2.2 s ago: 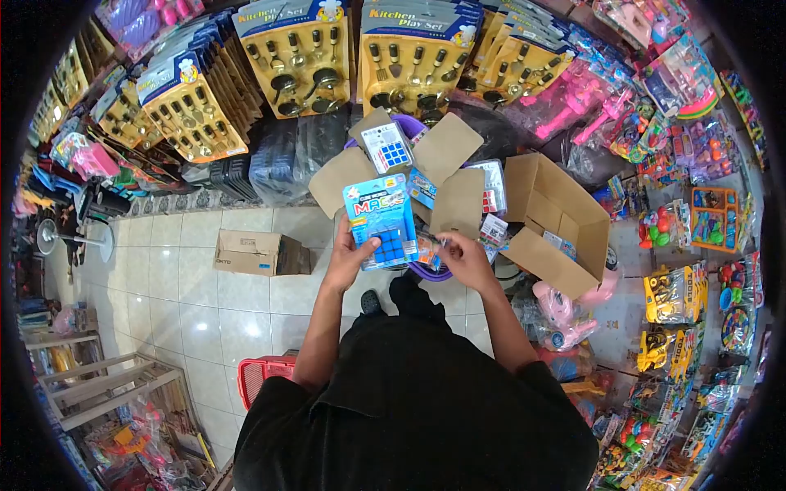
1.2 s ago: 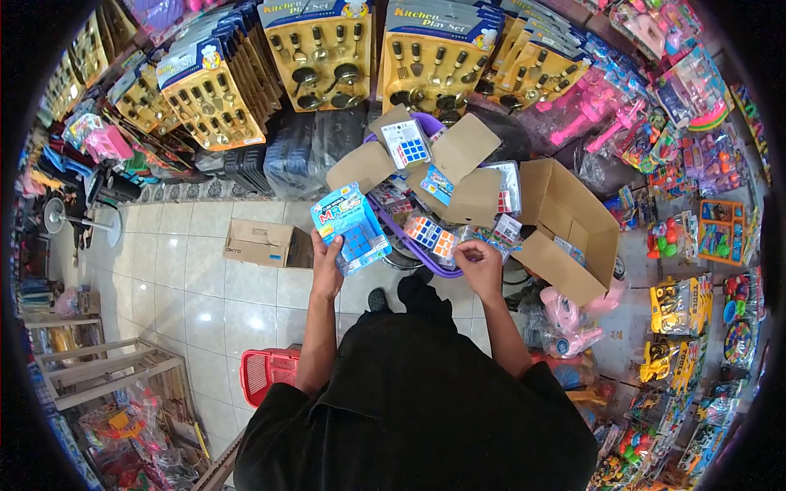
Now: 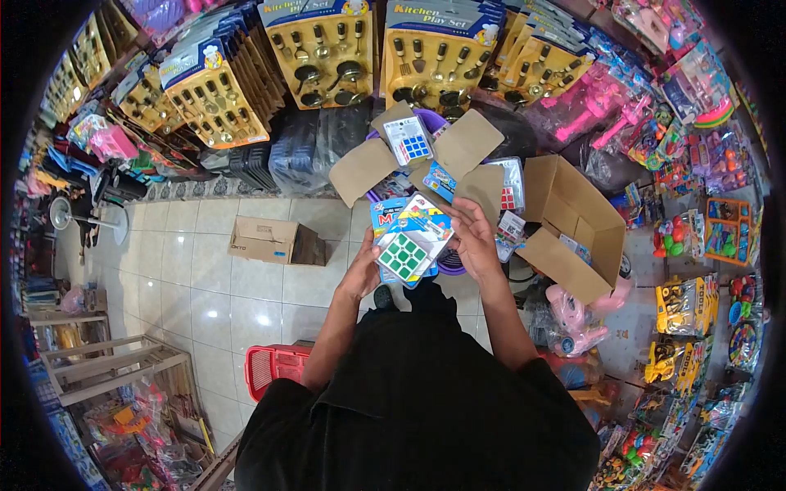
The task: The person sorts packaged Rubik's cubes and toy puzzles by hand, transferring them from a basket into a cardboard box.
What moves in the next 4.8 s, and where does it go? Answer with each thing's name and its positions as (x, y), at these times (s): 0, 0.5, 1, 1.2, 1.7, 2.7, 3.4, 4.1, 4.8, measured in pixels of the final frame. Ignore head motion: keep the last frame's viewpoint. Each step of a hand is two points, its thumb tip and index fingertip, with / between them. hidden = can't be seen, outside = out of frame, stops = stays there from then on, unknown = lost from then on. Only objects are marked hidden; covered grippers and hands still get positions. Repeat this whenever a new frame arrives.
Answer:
blue Magic cube card pack: (393, 227) (394, 225) (407, 236) (391, 230) (369, 238) (428, 262) (570, 319) (596, 235) (565, 218)
green-faced cube on multicolored card: (413, 239) (419, 227) (392, 226) (368, 221) (344, 233) (454, 271) (590, 329) (620, 255) (601, 219)
bagged cube with orange and blue faces: hidden hidden hidden (431, 231) (429, 229) (493, 295) (603, 347) (622, 272) (601, 229)
left hand: (376, 247)/(380, 222) (388, 246)/(384, 218) (375, 245)/(387, 223) (353, 240)/(370, 222) (335, 253)/(343, 228) (438, 290)/(426, 253) (582, 335)/(576, 311) (607, 250)/(600, 240) (578, 213)/(566, 211)
right hand: (453, 221)/(455, 200) (422, 259)/(427, 216) (421, 250)/(434, 207) (433, 233)/(438, 205) (422, 239)/(436, 219) (499, 306)/(496, 272) (608, 354)/(605, 328) (631, 275)/(616, 261) (609, 226)/(594, 223)

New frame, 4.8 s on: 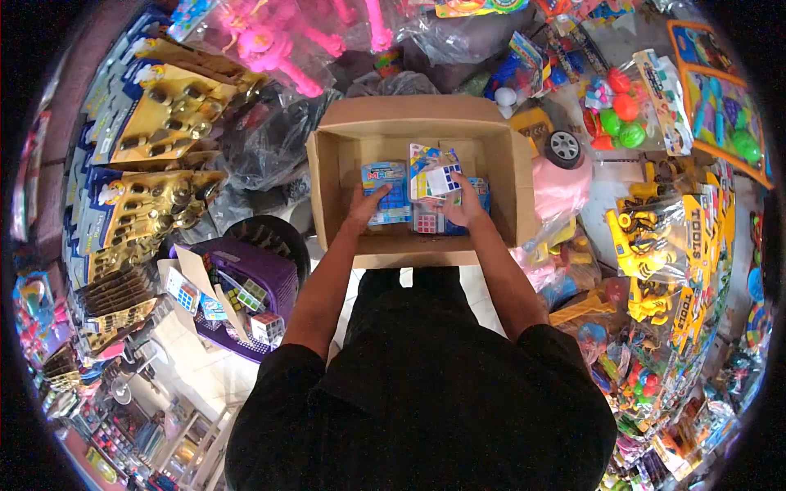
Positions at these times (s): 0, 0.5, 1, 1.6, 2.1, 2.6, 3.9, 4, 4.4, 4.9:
blue Magic cube card pack: (386, 193) (396, 206) (396, 202) (390, 203) (394, 203) (393, 205) stops
green-faced cube on multicolored card: (432, 171) (449, 173) (460, 173) (468, 177) (459, 178) (428, 182) (363, 212) stops
bagged cube with orange and blue faces: (445, 180) (461, 179) (472, 181) (481, 186) (470, 187) (440, 189) (421, 190) (418, 190) (361, 184) (346, 197)
left hand: (390, 185)/(382, 181) (399, 212)/(376, 203) (423, 232)/(426, 206) (425, 228)/(429, 207) (397, 222)/(383, 197) (391, 201)/(376, 196) (365, 232)/(360, 215) (366, 233)/(359, 216) (375, 231)/(361, 219) (370, 239)/(364, 230)
right hand: (454, 173)/(433, 173) (470, 173)/(452, 174) (481, 175)/(462, 174) (491, 181)/(471, 175) (479, 181)/(462, 178) (444, 186)/(435, 184) (426, 184)/(420, 187) (418, 185)/(419, 184) (357, 183)/(374, 167) (369, 195)/(372, 195)

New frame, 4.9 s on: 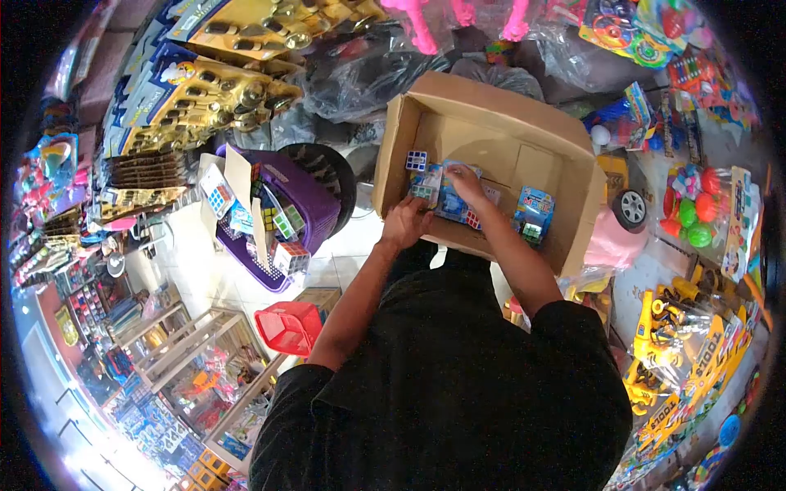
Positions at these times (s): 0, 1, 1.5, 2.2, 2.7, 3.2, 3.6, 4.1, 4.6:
small wrapped cube with white label: (291, 258) (291, 258) (291, 258) (291, 258) (291, 258) (289, 268) (270, 280) (249, 279) hidden
blue Magic cube card pack: hidden (289, 272) (289, 272) (289, 272) (289, 272) (279, 272) (231, 260) (194, 246) (209, 248)
left hand: (430, 214)/(427, 203) (397, 290)/(399, 277) (355, 307)/(356, 308) (324, 325)/(325, 316) (229, 288)/(220, 266) (245, 271)/(239, 264) (201, 272)/(201, 271) (168, 255)/(168, 247) (179, 246)/(183, 241)
right hand: (443, 170)/(444, 171) (417, 292)/(427, 282) (403, 323)/(407, 318) (370, 325)/(374, 318) (300, 282)/(308, 273) (272, 280)/(280, 272) (257, 293)/(260, 282) (237, 292)/(238, 282) (229, 265)/(235, 251)

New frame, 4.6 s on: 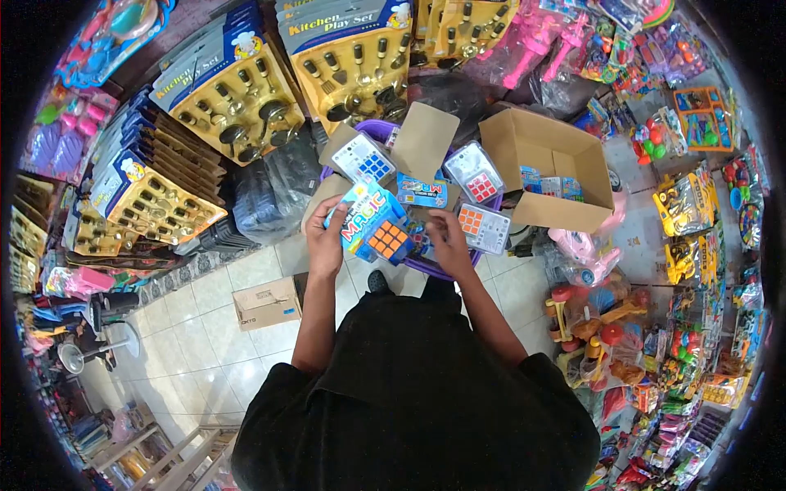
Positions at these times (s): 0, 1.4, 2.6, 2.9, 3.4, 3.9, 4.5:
small wrapped cube with white label: hidden (388, 224) (388, 224) (390, 224) (460, 235) (593, 301) (615, 304)
blue Magic cube card pack: (372, 223) (300, 226) (302, 226) (305, 229) (353, 225) (546, 246) (607, 262)
clear blister pack with blue-faced cube: (365, 161) (366, 156) (315, 232) (317, 236) (365, 234) (562, 261) (618, 278)
left hand: (342, 205)/(347, 200) (296, 243)/(288, 229) (298, 259)/(297, 234) (297, 264)/(298, 238) (340, 261)/(340, 228) (549, 282)/(540, 247) (609, 284)/(607, 254)
right hand: (422, 235)/(433, 213) (366, 176)/(381, 153) (395, 237)/(396, 214) (394, 234)/(397, 218) (468, 251)/(485, 220) (600, 316)/(616, 278) (636, 314)/(616, 283)

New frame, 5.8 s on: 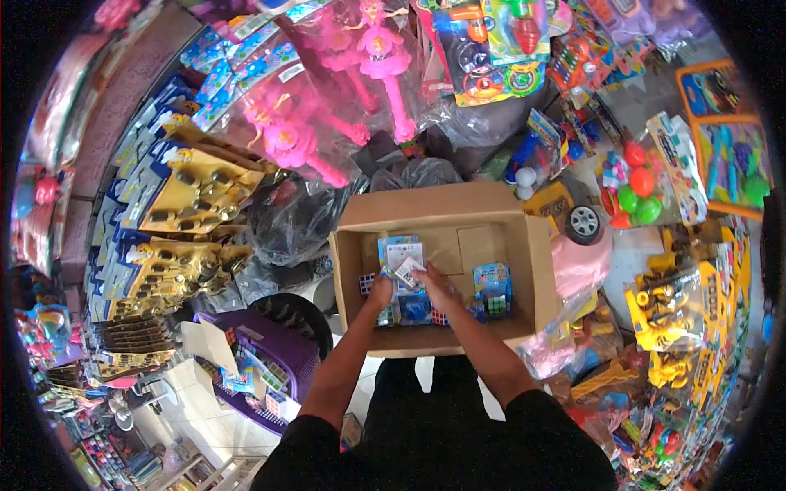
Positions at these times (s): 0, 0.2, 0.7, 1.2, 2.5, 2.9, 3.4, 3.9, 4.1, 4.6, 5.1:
small wrapped cube with white label: (409, 273) (410, 266) (437, 253) (438, 238) (385, 246) (364, 271) (362, 282) stops
blue Magic cube card pack: (395, 255) (391, 257) (399, 259) (394, 261) (396, 278) stops
clear blister pack with blue-faced cube: (405, 260) (403, 259) (413, 266) (422, 260) (429, 274) stops
left hand: (390, 274)/(390, 269) (392, 275)/(389, 272) (409, 289)/(399, 263) (405, 287)/(396, 265) (393, 289)/(371, 268) (360, 296)/(333, 283) (355, 310)/(329, 294) (378, 400)/(376, 391) (392, 412)/(388, 407) (362, 431)/(358, 424) (334, 436)/(332, 430)
right hand: (412, 272)/(412, 261) (417, 264)/(412, 263) (438, 267)/(440, 262) (428, 275)/(438, 257) (390, 259)/(393, 236) (383, 277)/(372, 261) (380, 278)/(378, 256) (391, 396)/(394, 391) (392, 407)/(400, 396) (388, 438)/(388, 434) (361, 433)/(365, 424)

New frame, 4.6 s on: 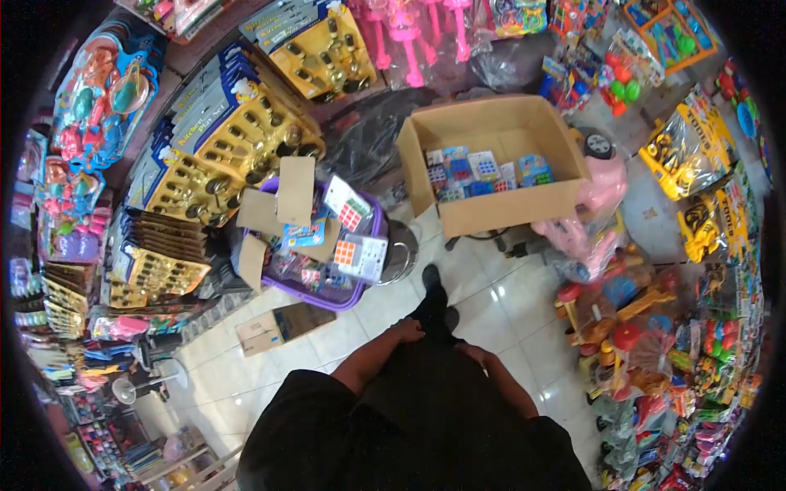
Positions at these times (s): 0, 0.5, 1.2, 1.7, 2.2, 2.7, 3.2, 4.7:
clear blister pack with orange-faced cube: (359, 255) (359, 255) (346, 263) (289, 266) (261, 240) (260, 240) (244, 246) (304, 246)
clear blister pack with red-faced cube: (348, 205) (348, 205) (348, 205) (348, 205) (333, 207) (268, 236) (254, 244) (319, 243)
left hand: (425, 334)/(418, 331) (392, 342)/(388, 341) (286, 259)/(295, 255) (276, 282)/(292, 257) (247, 246)/(259, 239) (253, 259)/(264, 235) (234, 264)/(244, 244) (300, 277)/(315, 255)
right hand: (452, 347)/(449, 348) (429, 325)/(430, 322) (367, 266)/(365, 271) (315, 244)/(319, 238) (332, 220)/(345, 214) (263, 256)/(269, 256) (303, 210)/(314, 201) (345, 288)/(334, 274)

